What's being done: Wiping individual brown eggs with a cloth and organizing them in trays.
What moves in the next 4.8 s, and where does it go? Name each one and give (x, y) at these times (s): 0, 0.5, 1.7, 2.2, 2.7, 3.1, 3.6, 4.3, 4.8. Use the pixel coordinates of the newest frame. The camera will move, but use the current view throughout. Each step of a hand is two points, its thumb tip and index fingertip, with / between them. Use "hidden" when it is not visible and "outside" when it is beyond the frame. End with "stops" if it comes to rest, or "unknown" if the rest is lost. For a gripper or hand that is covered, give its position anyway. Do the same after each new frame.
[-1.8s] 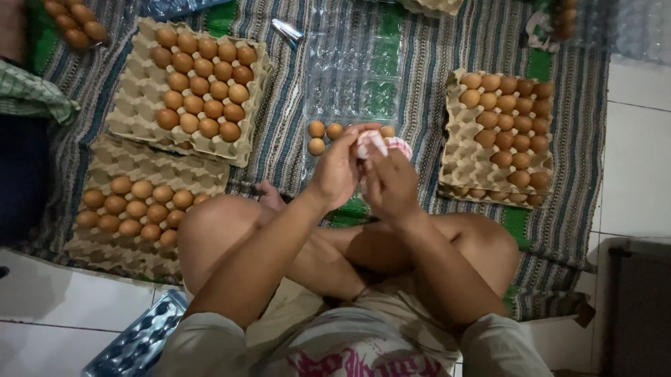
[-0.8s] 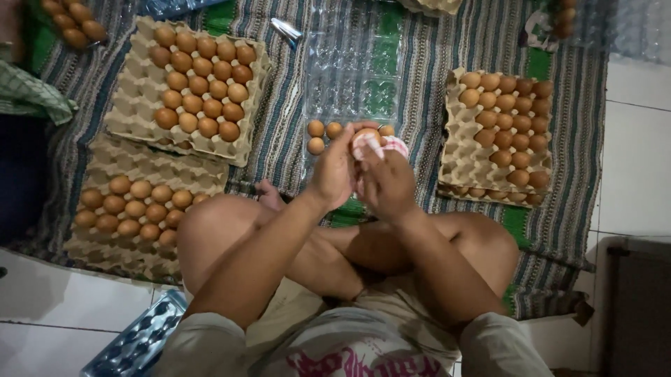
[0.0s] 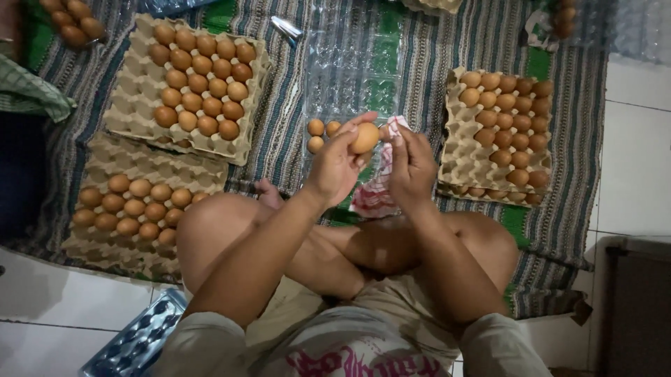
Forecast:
white and pink checked cloth: (382, 174) (375, 151) (372, 171) (370, 169) (374, 156) (371, 149) (372, 147) (374, 164) (371, 168)
right hand: (399, 138)/(393, 123) (374, 156)/(373, 134) (384, 149)/(379, 128) (382, 147)/(375, 128) (380, 149)/(374, 132) (364, 157)/(361, 137) (367, 156)/(365, 137) (382, 149)/(379, 130) (383, 145)/(375, 128)

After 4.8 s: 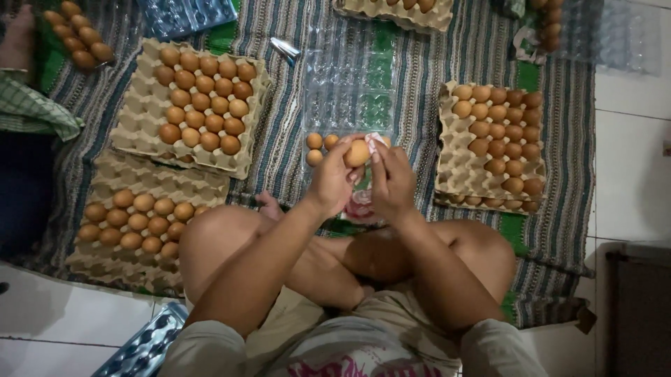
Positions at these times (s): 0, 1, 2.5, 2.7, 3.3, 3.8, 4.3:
white and pink checked cloth: (367, 178) (369, 164) (367, 179) (364, 184) (366, 180) (373, 158) (372, 155)
right hand: (378, 156)/(370, 140) (368, 167)/(367, 148) (372, 165)/(372, 142) (377, 160)/(374, 138) (377, 161)/(375, 141) (364, 171)/(361, 149) (357, 169)/(351, 144)

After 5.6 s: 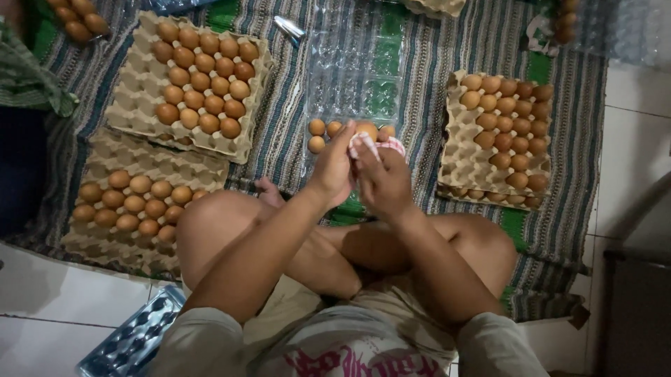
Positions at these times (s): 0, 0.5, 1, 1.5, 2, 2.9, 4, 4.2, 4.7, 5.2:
left hand: (355, 120)/(373, 127) (349, 121)/(367, 120) (359, 123)/(377, 118) (350, 117)/(378, 117) (349, 121)/(376, 120) (354, 127)/(373, 118) (362, 122)/(382, 115) (354, 123)/(378, 115) (360, 125)/(378, 119) (345, 119)/(381, 124)
right hand: (355, 160)/(347, 151) (360, 169)/(353, 150) (370, 157)/(370, 139) (366, 157)/(360, 169) (366, 158)/(364, 158) (377, 156)/(379, 135) (372, 162)/(371, 142) (389, 146)/(384, 128) (361, 156)/(361, 196) (354, 158)/(353, 187)

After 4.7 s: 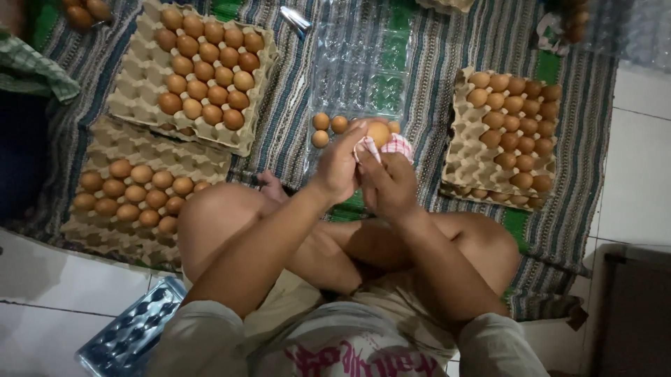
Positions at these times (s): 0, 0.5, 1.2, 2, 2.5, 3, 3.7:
brown egg: (376, 134) (372, 138) (373, 138) (372, 136) (369, 139) (365, 142) (361, 139)
white and pink checked cloth: (386, 149) (388, 148) (385, 144) (385, 169) (379, 161) (376, 163) (368, 149)
left hand: (365, 121)/(383, 115) (349, 115)/(386, 121) (357, 115)/(390, 118) (364, 126)/(378, 117) (359, 121)/(379, 118) (355, 116)/(384, 121) (353, 122)/(373, 126)
right hand: (365, 153)/(365, 193) (358, 155)/(356, 184) (369, 162)/(362, 146) (409, 143)/(403, 123) (392, 142)/(387, 125) (388, 146)/(379, 129) (369, 159)/(366, 136)

